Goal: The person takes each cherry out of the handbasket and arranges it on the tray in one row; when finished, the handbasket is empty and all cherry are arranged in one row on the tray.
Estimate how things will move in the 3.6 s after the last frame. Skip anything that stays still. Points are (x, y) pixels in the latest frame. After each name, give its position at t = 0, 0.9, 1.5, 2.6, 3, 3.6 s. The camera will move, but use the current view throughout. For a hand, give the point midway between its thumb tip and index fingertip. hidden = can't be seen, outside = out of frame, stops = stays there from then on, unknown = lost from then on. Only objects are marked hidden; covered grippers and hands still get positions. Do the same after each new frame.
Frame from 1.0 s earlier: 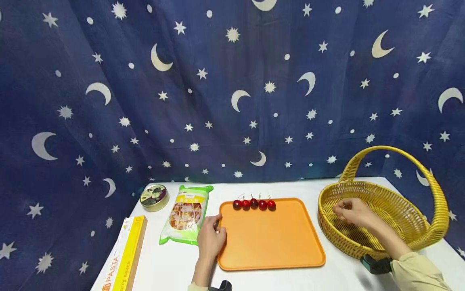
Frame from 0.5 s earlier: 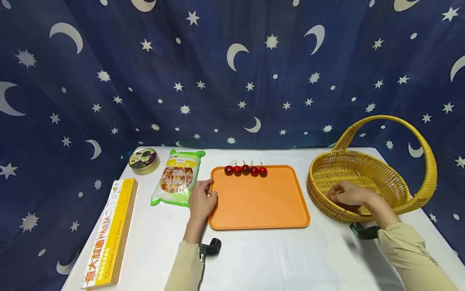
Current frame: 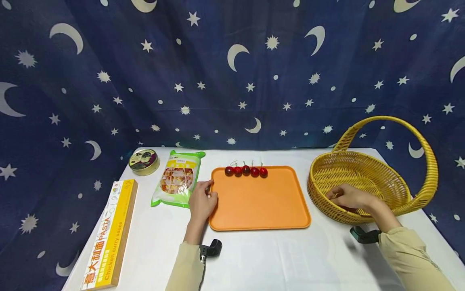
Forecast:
red cherry: hidden (324, 178) (303, 163) (272, 171) stops

